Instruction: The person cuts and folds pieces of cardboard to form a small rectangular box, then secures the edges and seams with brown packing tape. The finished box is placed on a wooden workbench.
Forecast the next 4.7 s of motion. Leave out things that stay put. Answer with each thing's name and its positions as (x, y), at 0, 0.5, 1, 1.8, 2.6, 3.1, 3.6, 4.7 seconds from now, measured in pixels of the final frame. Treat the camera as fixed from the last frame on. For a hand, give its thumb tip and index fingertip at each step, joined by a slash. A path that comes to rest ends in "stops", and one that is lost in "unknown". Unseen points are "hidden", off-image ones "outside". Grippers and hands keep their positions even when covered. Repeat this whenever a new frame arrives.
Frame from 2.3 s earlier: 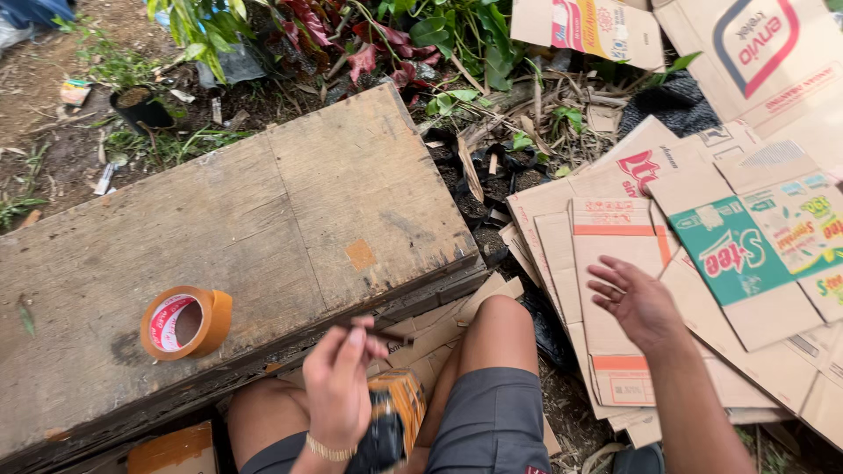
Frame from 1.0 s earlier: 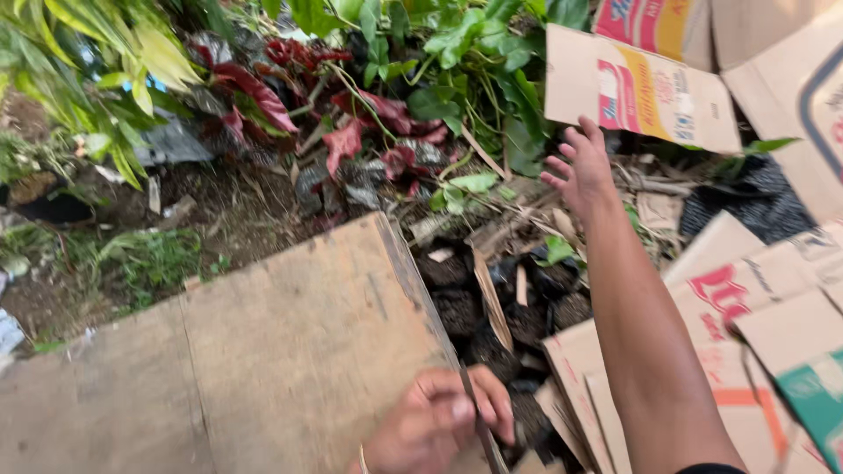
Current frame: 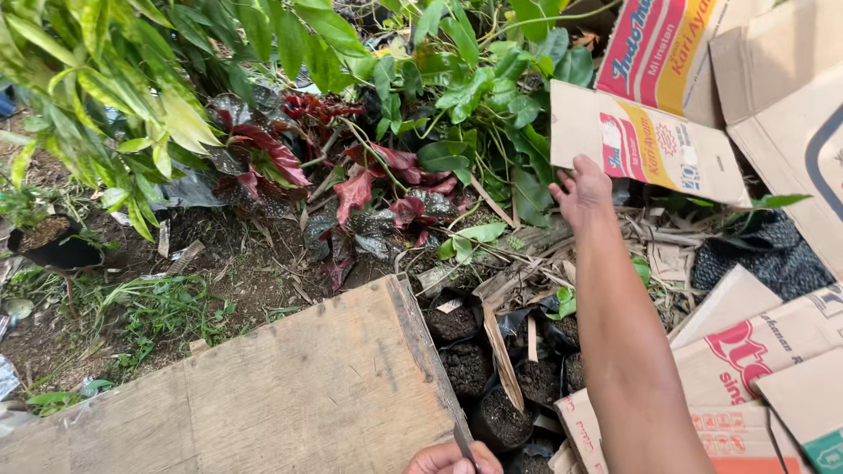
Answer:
flattened red and yellow Indomie carton: (659, 105) (642, 203) (506, 369) hidden hidden hidden hidden outside
right hand: (584, 157)/(579, 156) (643, 363)/(643, 366) outside outside outside outside outside outside

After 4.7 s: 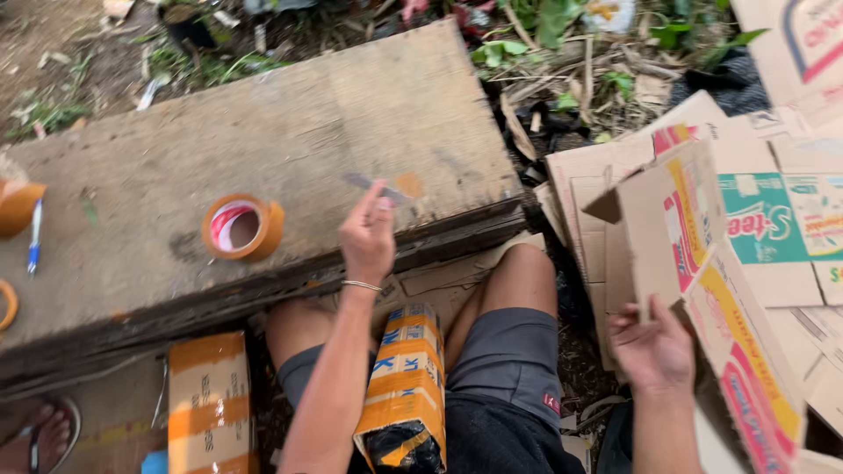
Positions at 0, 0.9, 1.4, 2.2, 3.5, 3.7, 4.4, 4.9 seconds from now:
thin dark cutter blade: (375, 188) (420, 214) (446, 183) (432, 192) (471, 246) (477, 241) (467, 247) (475, 266)
flattened red and yellow Indomie carton: (705, 296) (549, 299) (542, 281) (536, 278) (536, 291) (537, 288) (523, 287) (525, 282)
left hand: (390, 204)/(384, 182) (445, 263)/(439, 214) (441, 259)/(435, 219) (409, 227)/(404, 244) (419, 232)/(413, 244) (420, 237)/(414, 246) (427, 238)/(417, 249) (422, 234)/(412, 228)
right hand: (653, 303)/(646, 297) (471, 221)/(470, 190) (450, 186)/(453, 175) (454, 209)/(462, 207) (480, 269)/(490, 270) (491, 262)/(495, 267) (470, 263)/(480, 260) (484, 290)/(492, 290)

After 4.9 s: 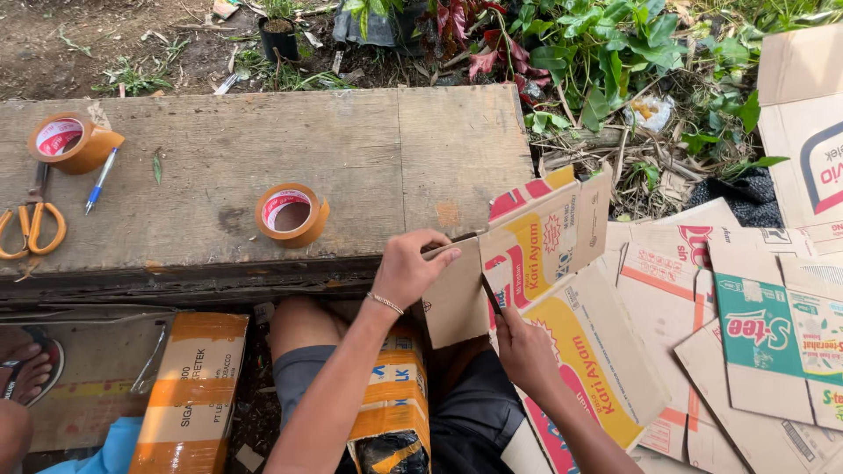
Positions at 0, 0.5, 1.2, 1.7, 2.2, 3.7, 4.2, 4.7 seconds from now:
long cardboard box wrapped in brown tape: (393, 404) (393, 404) (393, 404) (393, 404) (393, 404) (403, 372) (403, 364) (437, 351)
thin dark cutter blade: (491, 295) (484, 291) (484, 307) (487, 343) hidden (542, 254) (510, 211) (525, 187)
flattened red and yellow Indomie carton: (560, 303) (553, 302) (560, 297) (558, 303) (646, 274) (727, 335) stops
plain cardboard piece: hidden hidden hidden hidden (440, 314) (498, 265) (453, 231) (444, 228)
left hand: (459, 250)/(449, 243) (476, 244)/(466, 225) (491, 242)/(476, 234) (488, 246)/(471, 236) (434, 215)/(423, 218) (411, 434)/(388, 351) (421, 394)/(363, 328) (458, 401)/(435, 318)
right hand: (497, 319)/(504, 321) (496, 316)/(503, 317) (490, 325)/(496, 323) (490, 361)/(496, 359) (568, 344)/(567, 352) (529, 279)/(516, 272) (514, 236)/(514, 233) (461, 240)/(469, 206)

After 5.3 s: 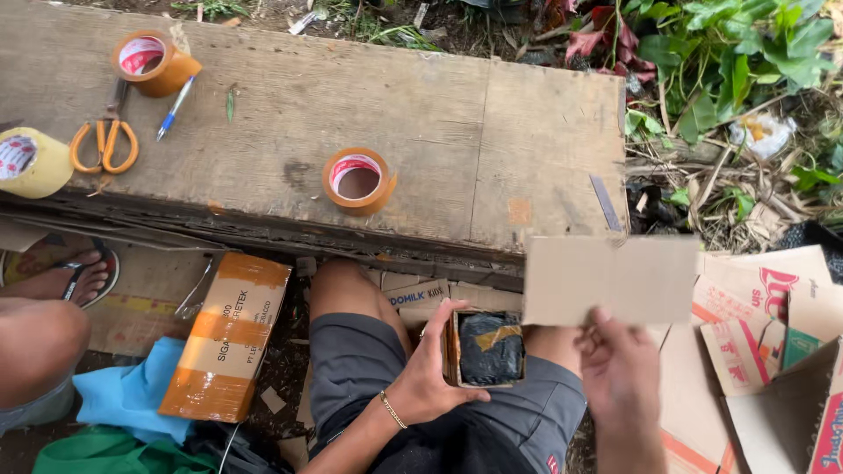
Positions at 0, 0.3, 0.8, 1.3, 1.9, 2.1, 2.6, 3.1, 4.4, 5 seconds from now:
long cardboard box wrapped in brown tape: (485, 348) (457, 346) (454, 344) (453, 341) (461, 322) (457, 322) (453, 323) (445, 404) (460, 363) (460, 363)
thin dark cutter blade: (605, 203) (605, 203) (605, 203) (605, 203) (605, 203) (605, 203) (605, 203) (605, 203) (618, 225) (617, 190)
plain cardboard piece: (610, 280) (542, 341) (539, 346) (539, 340) (546, 331) (540, 332) (533, 335) (499, 359) (580, 209) (595, 214)
left hand: (487, 401)/(450, 300) (489, 405)/(454, 295) (482, 400)/(468, 292) (479, 389)/(468, 295) (482, 320)/(481, 296) (480, 317)/(479, 293) (478, 319)/(477, 296) (435, 353)/(443, 339) (561, 199)/(553, 201) (573, 201)/(569, 197)
right hand: (596, 315)/(595, 310) (538, 368)/(537, 365) (532, 370)/(532, 361) (531, 366)/(534, 357) (572, 375)/(583, 369) (577, 388)/(591, 384) (540, 375)/(539, 367) (557, 388)/(555, 378) (623, 232)/(628, 249) (613, 219)/(597, 226)

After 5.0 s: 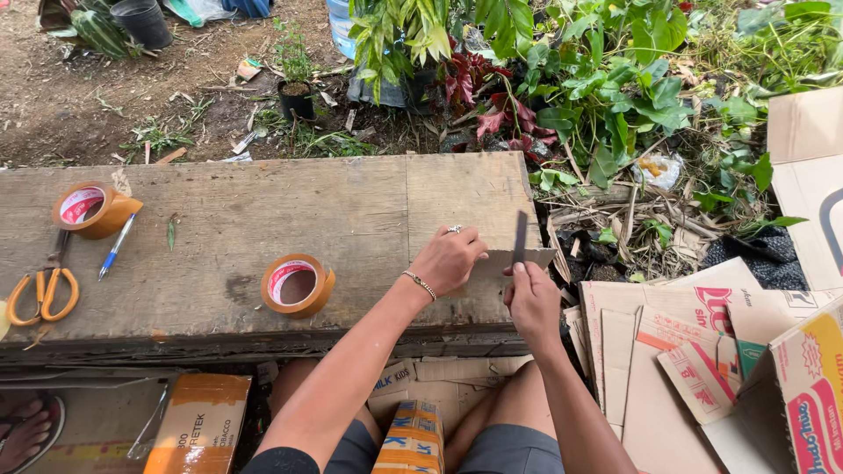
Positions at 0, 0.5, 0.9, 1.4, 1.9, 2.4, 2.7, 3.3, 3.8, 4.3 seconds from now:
thin dark cutter blade: (519, 240) (491, 231) (490, 226) (490, 273) (494, 274) (492, 270) (490, 280) (483, 279) (485, 283) (482, 288)
plain cardboard piece: (506, 263) (505, 259) (498, 258) (494, 260) (497, 263) (497, 255) (498, 260) (497, 255) (490, 262) (394, 285)
left hand: (482, 257)/(478, 253) (477, 255)/(471, 253) (475, 254)/(470, 255) (480, 253)/(467, 254) (480, 253)/(477, 249) (481, 245)/(478, 238) (492, 256)/(486, 253) (490, 256)/(482, 251) (482, 254)/(475, 250) (392, 247)/(373, 249)
right hand: (519, 266)/(509, 274) (492, 262)/(497, 269) (489, 259)/(496, 264) (488, 301)/(496, 305) (494, 291)/(503, 298) (488, 301)/(497, 304) (490, 301)/(498, 309) (484, 288)/(491, 298) (488, 302)/(496, 313) (490, 299)/(510, 311)

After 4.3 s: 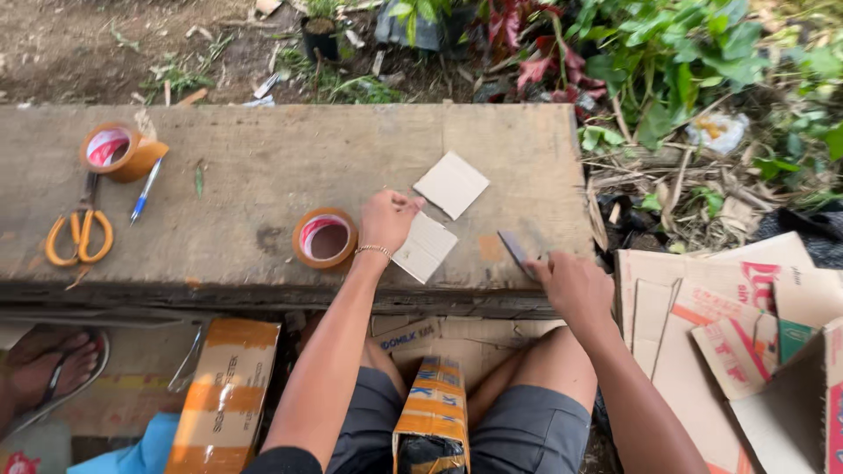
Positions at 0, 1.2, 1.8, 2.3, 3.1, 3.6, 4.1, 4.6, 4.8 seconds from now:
long cardboard box wrapped in brown tape: (432, 419) (421, 382) (424, 385) (446, 385) (420, 425) stops
thin dark cutter blade: (516, 254) (514, 246) (514, 246) (514, 246) (514, 246) (514, 246) (530, 288) (569, 284) (561, 269)
plain cardboard piece: (424, 246) (466, 371) (466, 373) (458, 337) (459, 394) (447, 374) (489, 266) (531, 260) (536, 266)
left hand: (424, 206)/(404, 207) (447, 419)/(433, 327) (447, 425)/(445, 331) (440, 388)/(436, 294) (445, 435)/(439, 345) (455, 377)/(461, 362) (489, 267)/(479, 250) (535, 263)/(527, 253) (540, 261)/(526, 250)
right hand: (527, 267)/(546, 280) (460, 414)/(443, 382) (460, 419)/(438, 389) (483, 358)/(464, 336) (476, 450)/(467, 392) (486, 362)/(491, 338) (545, 309)/(552, 287) (572, 306)/(575, 317) (564, 294)/(566, 297)

